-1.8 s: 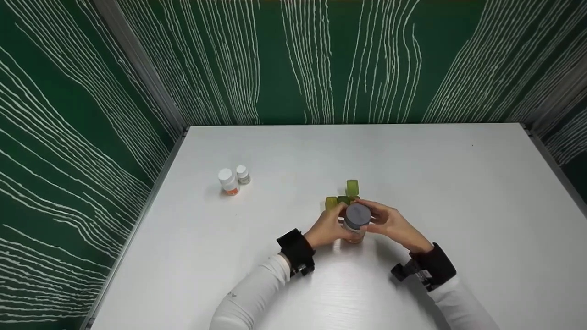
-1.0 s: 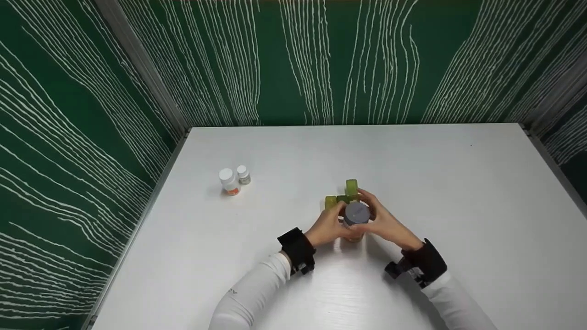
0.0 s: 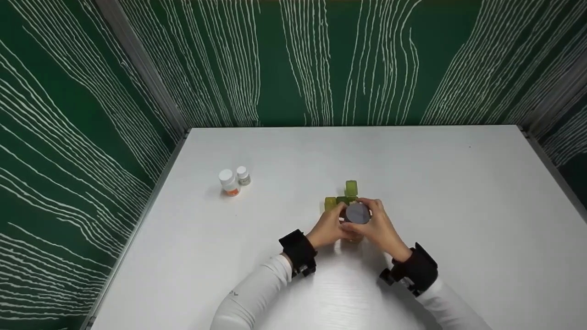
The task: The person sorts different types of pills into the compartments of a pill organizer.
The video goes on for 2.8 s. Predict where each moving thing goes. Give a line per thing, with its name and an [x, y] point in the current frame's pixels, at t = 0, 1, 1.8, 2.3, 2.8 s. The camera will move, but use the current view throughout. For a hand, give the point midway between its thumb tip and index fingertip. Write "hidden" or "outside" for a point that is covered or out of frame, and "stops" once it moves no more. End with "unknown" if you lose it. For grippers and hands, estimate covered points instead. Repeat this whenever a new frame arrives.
large pill bottle with white and orange label: [353, 228] [370, 218] [459, 184] stops
grey bottle lid: [357, 213] [377, 204] [470, 170] stops
left hand: [368, 224] [360, 219] [342, 209] [349, 199] [351, 205]
right hand: [362, 212] [386, 204] [478, 167] [450, 150] [378, 179]

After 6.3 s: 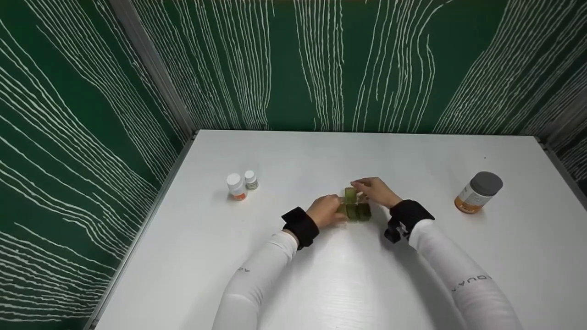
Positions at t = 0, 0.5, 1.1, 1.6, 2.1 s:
small white pill bottle: [251, 182] [251, 182] [254, 182] [257, 182] [284, 177]
small white bottle cap: [249, 174] [249, 174] [253, 175] [256, 175] [283, 170]
left hand: [357, 210] [297, 170] [267, 169] [271, 180] [300, 177]
right hand: [364, 182] [404, 191] [434, 211] [437, 215] [426, 212]

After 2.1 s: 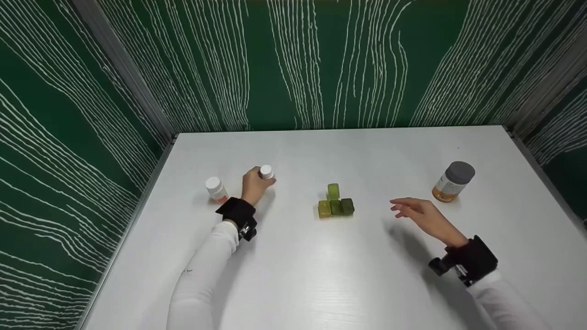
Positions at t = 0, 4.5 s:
small white bottle cap: [266, 170] [345, 228]
right hand: [406, 203] [354, 229]

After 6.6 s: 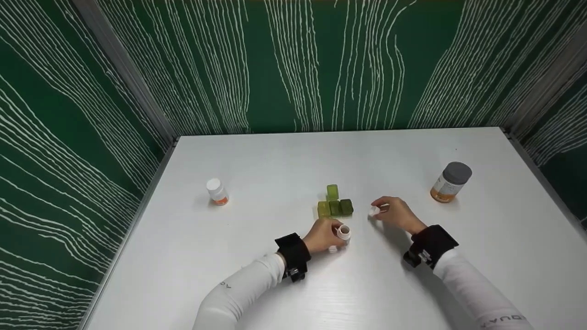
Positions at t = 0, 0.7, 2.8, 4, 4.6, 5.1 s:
small white pill bottle: [341, 236] [342, 236] [346, 203] stops
left hand: [357, 238] [357, 237] [336, 214] stops

